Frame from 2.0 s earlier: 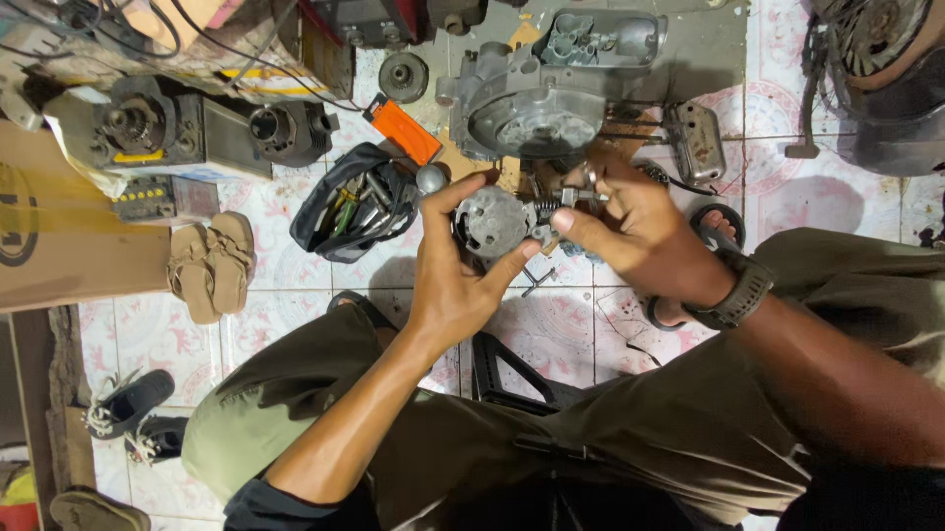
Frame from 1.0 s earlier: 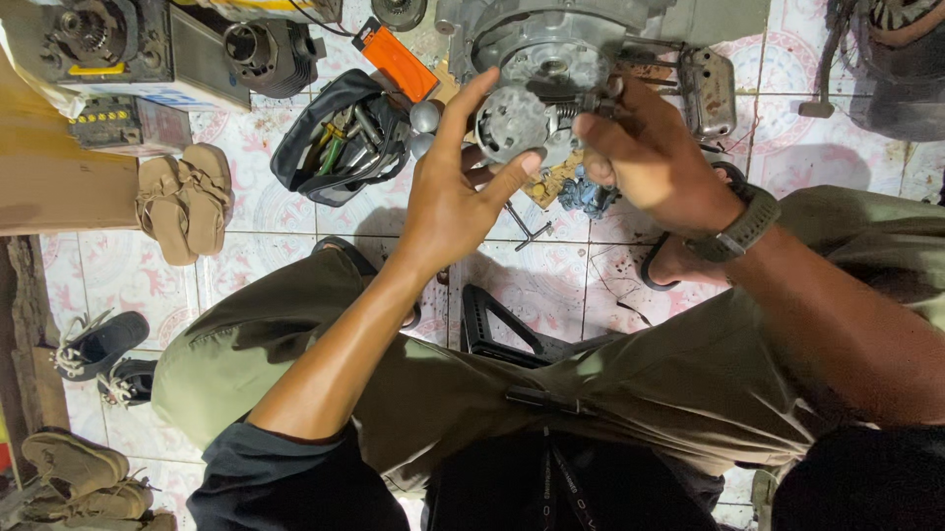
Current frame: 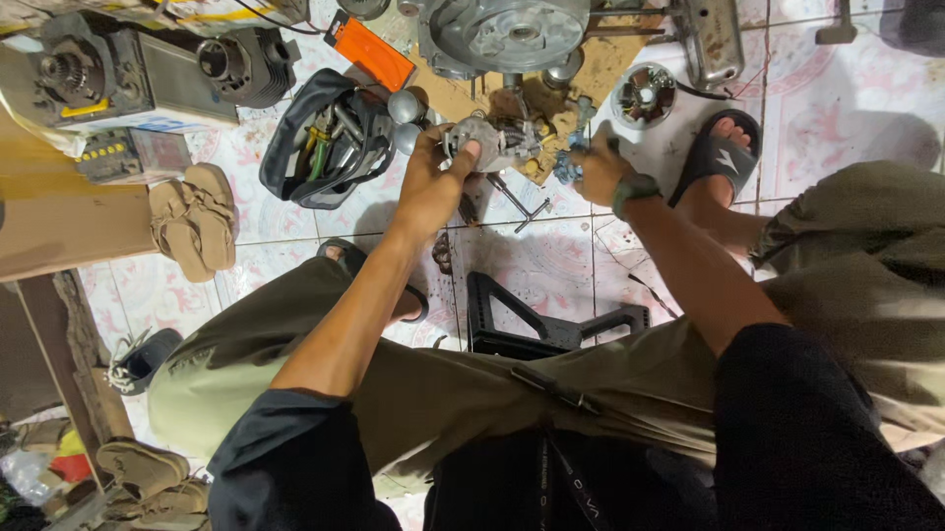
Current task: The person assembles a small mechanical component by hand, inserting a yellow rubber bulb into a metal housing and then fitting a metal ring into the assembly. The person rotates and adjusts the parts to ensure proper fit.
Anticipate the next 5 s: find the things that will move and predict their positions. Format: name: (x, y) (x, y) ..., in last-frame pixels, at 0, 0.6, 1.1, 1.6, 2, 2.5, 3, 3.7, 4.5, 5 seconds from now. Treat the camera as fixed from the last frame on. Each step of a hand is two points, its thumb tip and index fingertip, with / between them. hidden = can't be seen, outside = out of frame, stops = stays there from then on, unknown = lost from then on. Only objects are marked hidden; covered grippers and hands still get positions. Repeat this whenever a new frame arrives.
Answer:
round gray carburetor body: (481, 143) (487, 154) (516, 190) (530, 196) (532, 191) (530, 184) (537, 191) stops
yellow plastic float: hidden (545, 129) (545, 129) (545, 129) (545, 129) (545, 129) (545, 129) (545, 129) (538, 115) (507, 156)
crumpled blue rag: (570, 165) (592, 168) (594, 166) (599, 166) (603, 165) stops
left hand: (471, 143)/(455, 129) (481, 150)/(470, 135) (511, 185)/(500, 180) (529, 205)/(519, 198) (531, 194)/(518, 185) (524, 188)/(511, 176) (529, 171)/(512, 161) (542, 168)/(528, 168) (547, 116)/(557, 89) (481, 154)/(504, 124)
right hand: (573, 184)/(570, 159) (597, 171)/(608, 137) (602, 179)/(602, 137) (584, 168)/(581, 162) (572, 163)/(572, 158) (552, 165)/(549, 159) (549, 162)/(551, 160) (570, 145)/(575, 139) (598, 66)/(587, 36) (571, 119)/(554, 105)

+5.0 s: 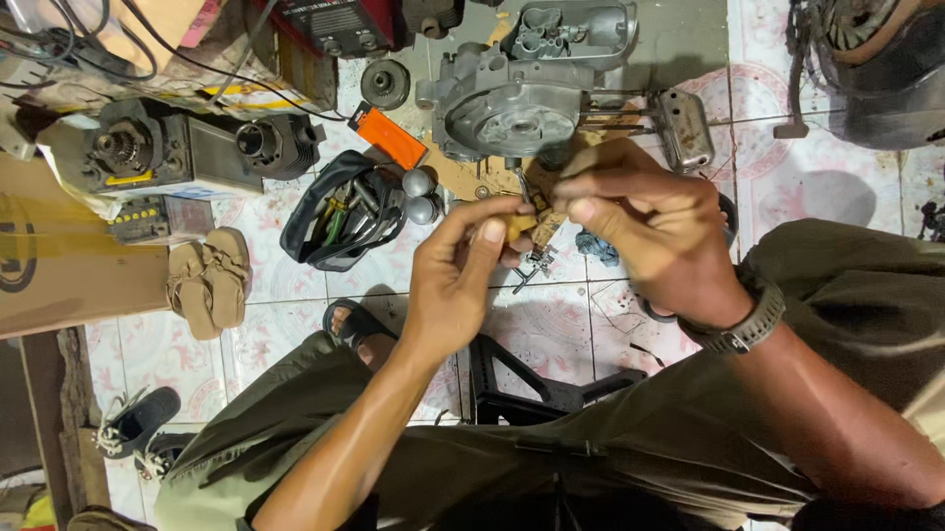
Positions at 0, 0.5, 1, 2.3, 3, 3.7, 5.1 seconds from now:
yellow plastic float: (518, 229) (493, 245) (503, 243) (518, 247) (528, 233) (598, 188) (670, 147)
left hand: (500, 228)/(518, 205) (502, 264)/(496, 217) (523, 268)/(503, 216) (532, 272)/(512, 228) (524, 256)/(507, 211) (557, 198)/(566, 183) (572, 193)/(576, 177)
right hand: (573, 204)/(560, 193) (549, 228)/(550, 201) (544, 240)/(547, 224) (546, 238)/(547, 229) (544, 250)/(523, 201) (608, 204)/(602, 165) (678, 158)/(685, 129)

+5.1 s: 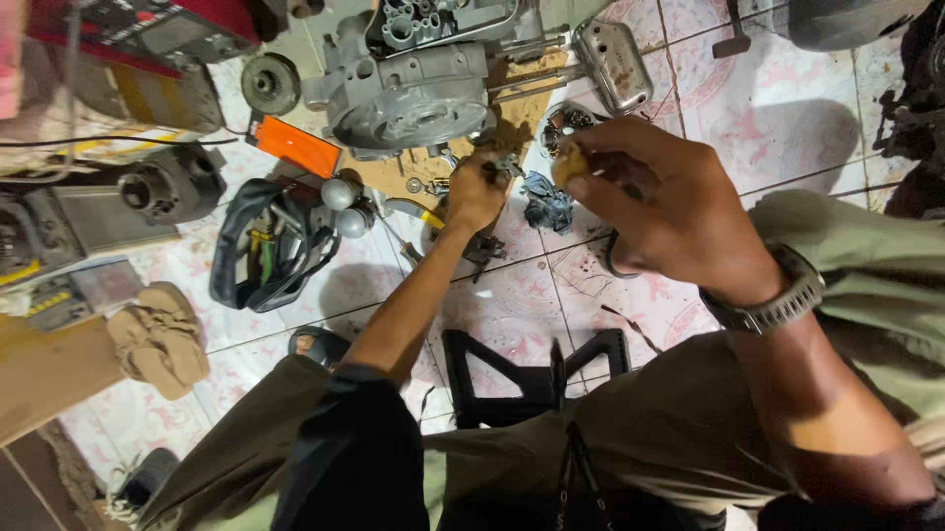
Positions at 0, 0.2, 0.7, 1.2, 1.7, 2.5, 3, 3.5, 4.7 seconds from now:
yellow plastic float: (570, 165) (525, 199) (430, 320) (396, 359) (382, 354) (395, 342) (380, 345) (375, 332) (421, 282)
small gray metal housing: (503, 168) (475, 185) (406, 297) (370, 343) (353, 355) (351, 353) (342, 351) (335, 340) (392, 282)
left hand: (502, 176)/(504, 156) (474, 195)/(471, 181) (402, 336)/(381, 265) (380, 375)/(361, 294) (372, 393)/(356, 315) (373, 385)/(357, 325) (370, 369)/(345, 308) (379, 355)/(342, 297) (422, 292)/(400, 253)
right hand: (577, 189)/(580, 145) (531, 221)/(517, 174) (441, 337)/(415, 276) (413, 370)/(394, 339) (400, 372)/(382, 334) (397, 370)/(388, 323) (395, 372)/(368, 334) (412, 328)/(398, 293) (502, 210)/(506, 209)

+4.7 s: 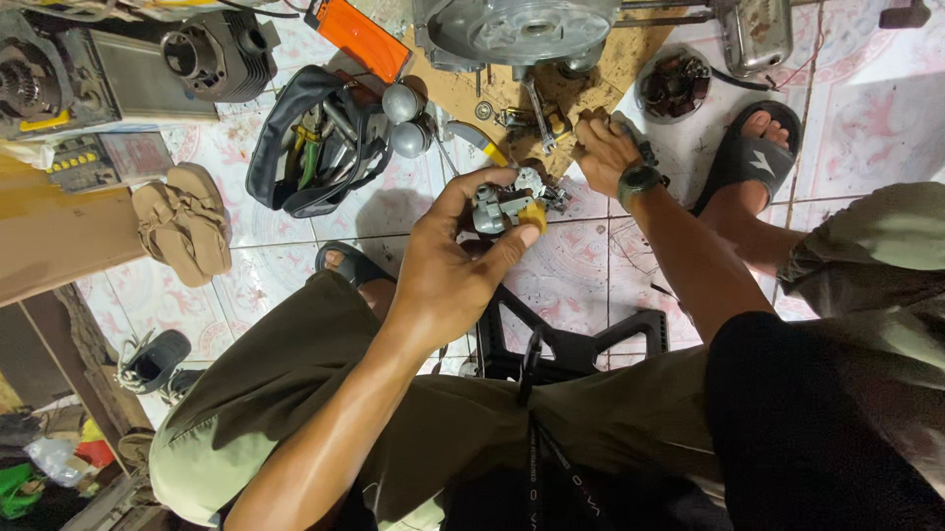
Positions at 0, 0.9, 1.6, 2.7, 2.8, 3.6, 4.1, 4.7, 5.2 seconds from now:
yellow plastic float: (532, 217) (524, 265) (491, 306) (480, 315) (480, 311) (463, 317) (437, 335) (458, 342) (457, 338)
small gray metal housing: (498, 209) (480, 254) (435, 300) (415, 316) (416, 311) (395, 320) (391, 366) (423, 365) (424, 379)
thin metal pin: hidden hidden (516, 313) hidden hidden hidden (533, 348) (472, 379) hidden
left hand: (533, 229)/(513, 177) (523, 279)/(495, 199) (487, 336)/(455, 238) (480, 358)/(421, 231) (481, 350)/(428, 228) (462, 360)/(412, 244) (459, 367)/(382, 329) (469, 373)/(413, 311) (463, 388)/(430, 326)
right hand: (580, 157)/(584, 157) (600, 120)/(585, 101) (552, 350)/(545, 321) (511, 346)/(529, 350) (516, 343)/(523, 346) (498, 351)/(514, 352) (552, 369)/(556, 355) (491, 397)/(502, 398) (493, 392)/(504, 378)

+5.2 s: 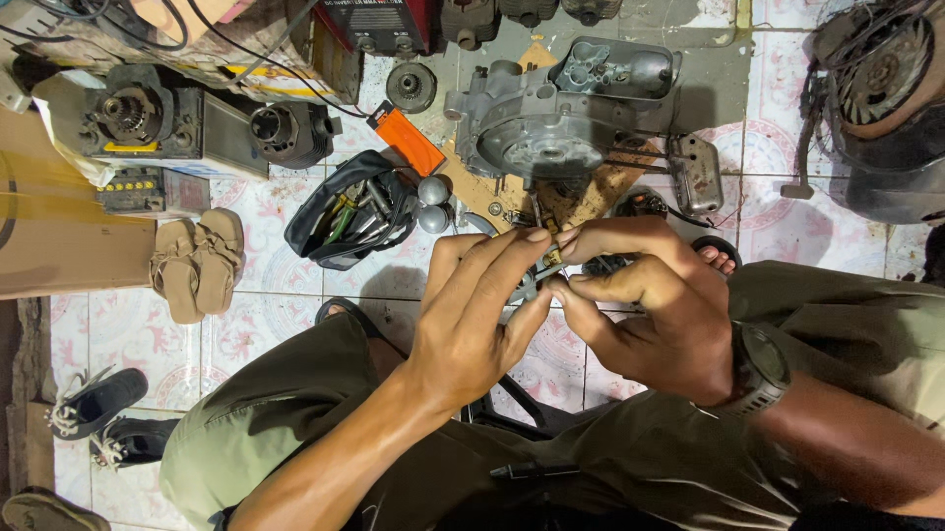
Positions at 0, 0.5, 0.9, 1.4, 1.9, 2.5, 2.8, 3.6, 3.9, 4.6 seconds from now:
yellow plastic float: (554, 257) hidden hidden hidden (566, 259) (574, 273) (580, 278) (586, 287) stops
small gray metal housing: (529, 282) (546, 280) (552, 283) (552, 284) (520, 281) (524, 268) (529, 265) (533, 279) (532, 290) (531, 287)
thin metal pin: hidden hidden hidden (577, 272) (567, 281) (553, 292) (552, 291) (556, 301) stops
left hand: (553, 289)/(541, 244) (554, 299)/(550, 246) (560, 308)/(557, 249) (560, 298)/(555, 255) (560, 287)/(537, 243) (565, 308)/(540, 227) (538, 316)/(541, 215) (552, 320)/(559, 254) (555, 322)/(566, 265) (553, 312)/(558, 261)
right hand: (567, 300)/(579, 285) (569, 293)/(589, 286) (576, 296)/(593, 287) (574, 298)/(593, 284) (590, 299)/(599, 239) (580, 295)/(584, 254) (586, 300)/(585, 260) (592, 313)/(587, 268) (596, 317)/(589, 274) (599, 317)/(585, 274)

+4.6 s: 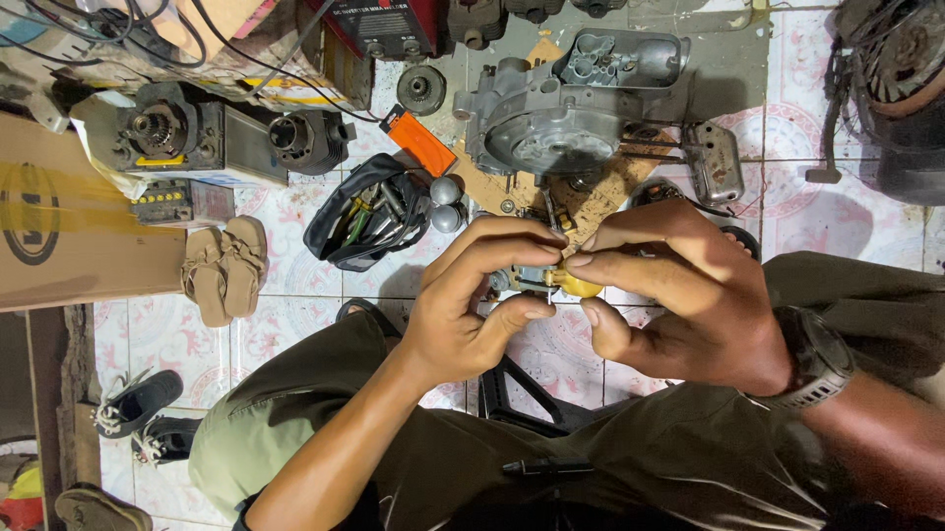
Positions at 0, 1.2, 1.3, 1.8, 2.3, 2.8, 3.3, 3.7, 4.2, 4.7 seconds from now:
yellow plastic float: (579, 279) (579, 281) (579, 281) (581, 280) (580, 281) (580, 283) (579, 283) (567, 264) (563, 262) (560, 256)
small gray metal housing: (523, 279) (521, 277) (520, 277) (520, 276) (519, 275) (519, 276) (518, 275) (512, 258) (507, 257) (504, 255)
left hand: (545, 303)/(550, 252) (539, 298)/(548, 253) (539, 298)/(548, 253) (537, 296)/(547, 252) (537, 296)/(547, 251) (540, 299)/(547, 251) (543, 295)/(547, 251) (531, 274)/(535, 237) (527, 274)/(527, 238) (514, 271)/(524, 239)
right hand: (594, 307)/(579, 264) (595, 311)/(581, 263) (594, 307)/(582, 261) (596, 306)/(583, 259) (596, 306)/(582, 258) (591, 307)/(578, 261) (591, 304)/(580, 260) (572, 294)/(574, 227) (567, 293)/(578, 222) (578, 279)/(556, 206)

